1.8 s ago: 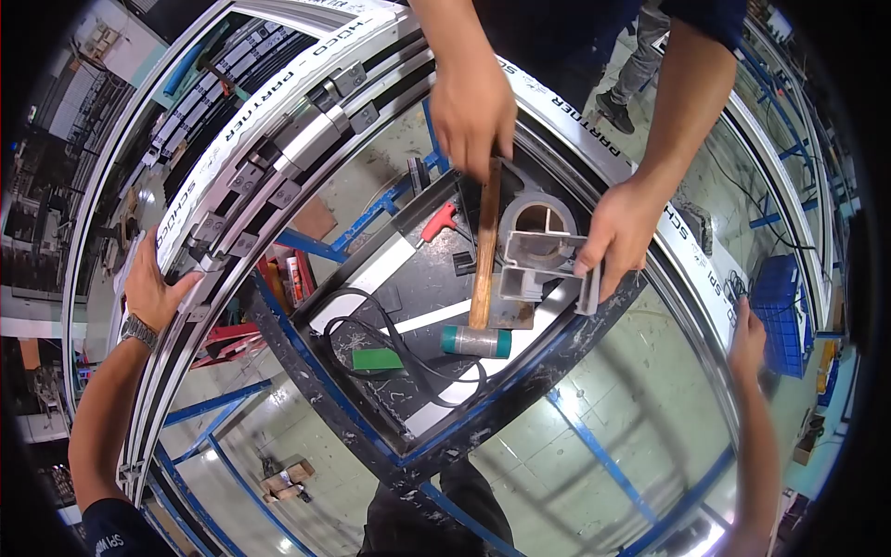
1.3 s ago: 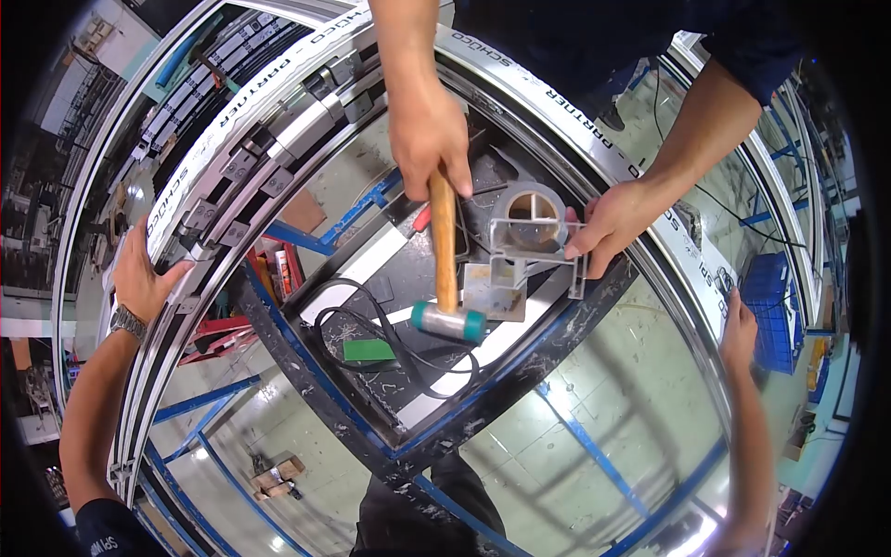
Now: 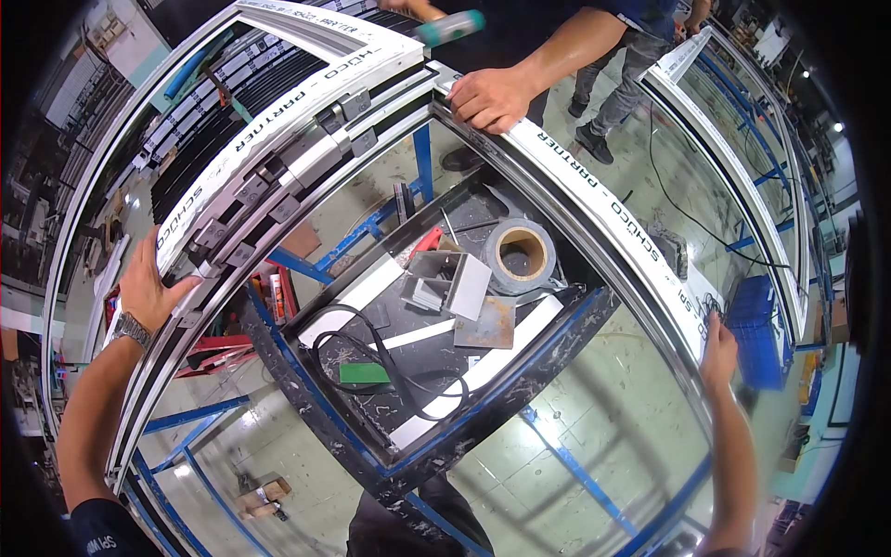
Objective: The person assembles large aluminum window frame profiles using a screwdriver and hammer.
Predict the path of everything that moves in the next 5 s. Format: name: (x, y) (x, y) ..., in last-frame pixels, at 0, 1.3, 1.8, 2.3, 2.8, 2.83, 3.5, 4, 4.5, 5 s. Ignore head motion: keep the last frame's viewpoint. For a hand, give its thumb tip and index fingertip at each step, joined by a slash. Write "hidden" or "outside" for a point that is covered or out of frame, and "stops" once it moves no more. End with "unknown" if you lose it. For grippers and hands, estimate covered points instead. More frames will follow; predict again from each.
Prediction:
left hand: (195, 279)/(156, 225) (193, 278)/(155, 228) (193, 277)/(155, 225) (193, 280)/(154, 227) (163, 326)/(123, 289) stops
right hand: (717, 312)/(712, 332) (714, 312)/(707, 323) (714, 311)/(708, 326) (716, 314)/(716, 326) (720, 313)/(725, 317) (720, 313)/(725, 316) (715, 316)/(721, 322) (712, 317)/(723, 310) (712, 321)/(730, 293) (714, 317)/(732, 291)

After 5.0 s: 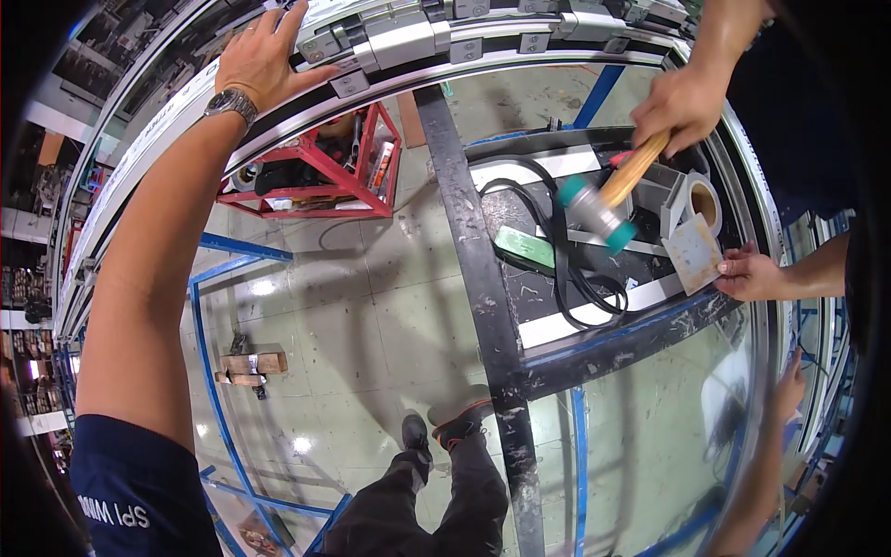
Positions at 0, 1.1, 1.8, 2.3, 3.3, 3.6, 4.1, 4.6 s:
right hand: (785, 365)/(804, 351) (792, 369)/(804, 347) (794, 353)/(794, 363) (797, 352)/(790, 368) (791, 363)/(795, 357) (792, 361)/(796, 354) (790, 374)/(800, 347) (791, 370)/(801, 348)

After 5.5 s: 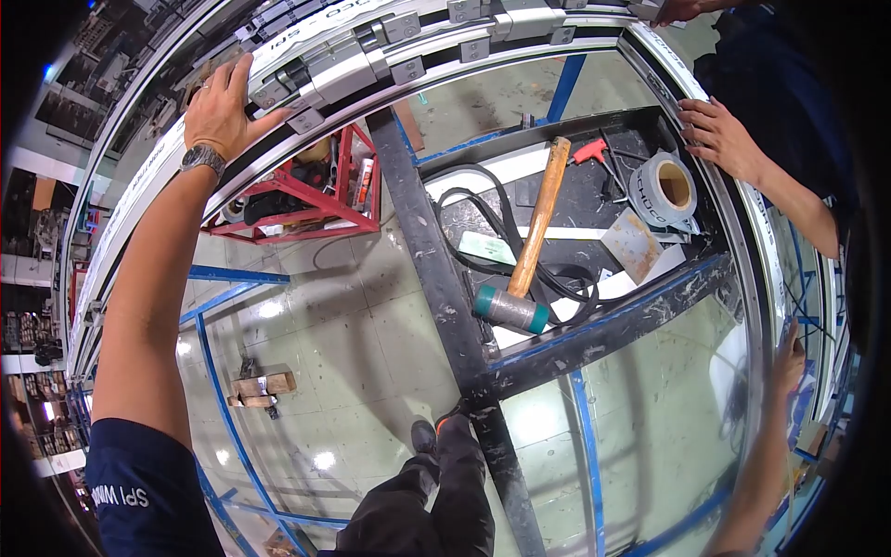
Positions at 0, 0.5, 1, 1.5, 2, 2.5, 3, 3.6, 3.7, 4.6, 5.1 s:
red T-handle hex key: (590, 150) (590, 150) (590, 150) (590, 150) (590, 150) (590, 153) (558, 172) (248, 164) (242, 160) (253, 114) (260, 118)
red and black screwdriver: hidden (795, 383) (554, 322) (278, 163) (474, 259) hidden hidden (600, 273) stops
left hand: (280, 106)/(248, 52) (281, 107)/(247, 52) (278, 116)/(248, 49) (245, 189)/(261, 169) (288, 200)/(304, 204) (281, 226)/(294, 222) (498, 176)/(490, 126) (236, 143)/(250, 146) (228, 139)/(244, 143) (247, 96)/(254, 91) (245, 111)/(249, 126)
right hand: (791, 339)/(799, 316) (790, 340)/(799, 319) (574, 279)/(566, 257) (299, 96)/(292, 109) (504, 169)/(508, 187) (618, 171)/(615, 179) (594, 199)/(598, 198) (328, 97)/(326, 115) (301, 84)/(293, 99) (323, 44)/(309, 60) (324, 49)/(308, 61)

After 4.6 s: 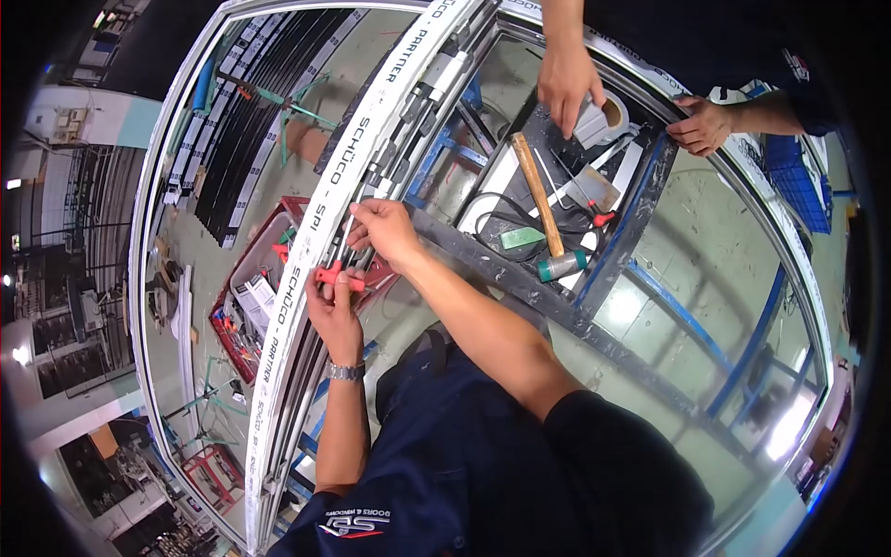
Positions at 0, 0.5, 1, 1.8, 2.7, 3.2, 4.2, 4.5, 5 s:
left hand: (341, 275)/(333, 266) (347, 283)/(348, 287) (369, 282)/(356, 273) (328, 277)/(345, 275) (337, 275)/(345, 267) (342, 276)/(342, 266) (360, 278)/(345, 266) (356, 276)/(346, 268) (349, 275)/(341, 263)

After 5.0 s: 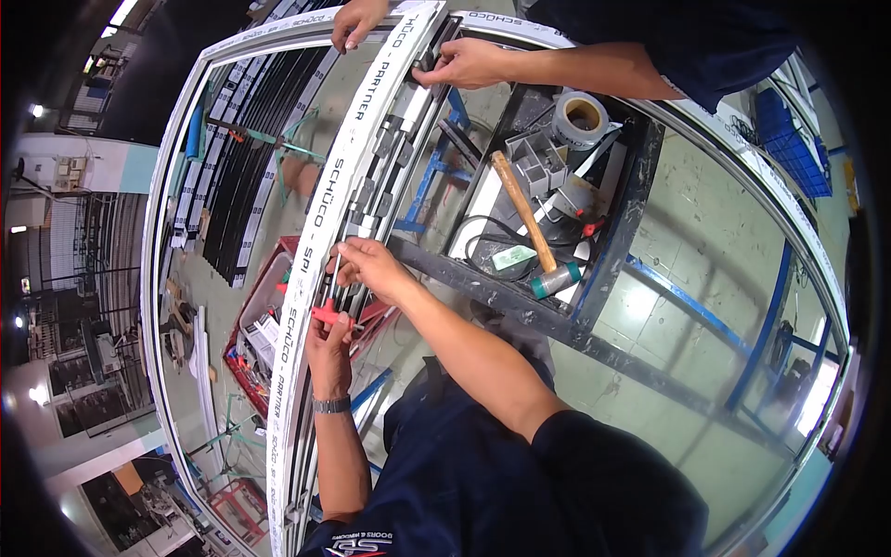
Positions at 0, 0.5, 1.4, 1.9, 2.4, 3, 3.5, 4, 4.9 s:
red T-handle hex key: (330, 313) (336, 315) (329, 311) (328, 312) (335, 316) (342, 315) (336, 316) (335, 317) (616, 327)
left hand: (340, 313)/(333, 301) (311, 311)/(335, 305) (338, 323)/(331, 315) (315, 312)/(341, 320) (316, 317)/(339, 308) (334, 325)/(339, 311) (319, 317)/(335, 309) (328, 328)/(322, 310) (330, 270)/(289, 261)
right hand: (341, 243)/(331, 255) (342, 243)/(332, 256) (342, 243)/(334, 256) (339, 243)/(336, 255) (341, 243)/(338, 256) (339, 243)/(341, 255) (336, 243)/(339, 253) (335, 245)/(339, 257) (582, 268)/(581, 271)

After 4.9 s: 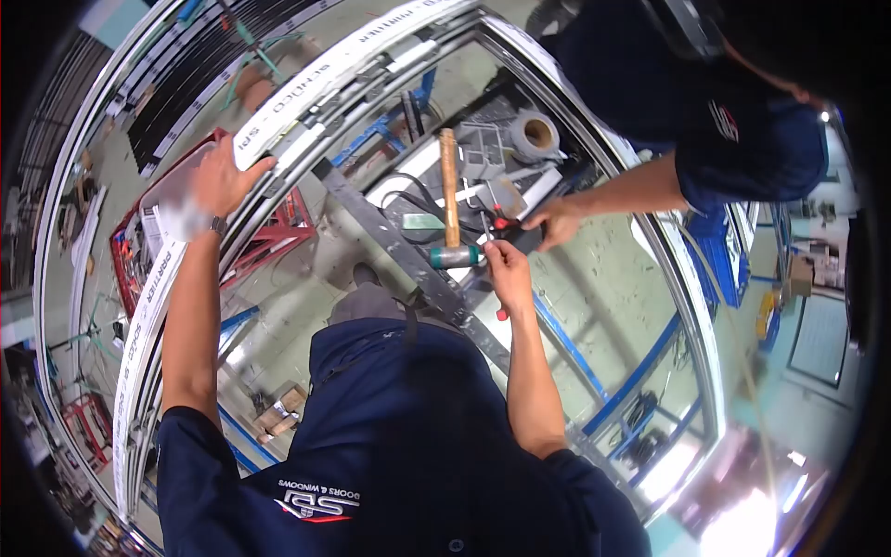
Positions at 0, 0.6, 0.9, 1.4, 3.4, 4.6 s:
red T-handle hex key: (503, 309) (553, 371) stops
left hand: (267, 157)/(232, 135) (268, 155)/(232, 139) (268, 154)/(231, 145) (269, 154)/(231, 144) (249, 176)/(235, 139) (254, 173)/(231, 140)
right hand: (489, 246)/(485, 250) (530, 343)/(531, 343) (531, 341)/(532, 341) stops

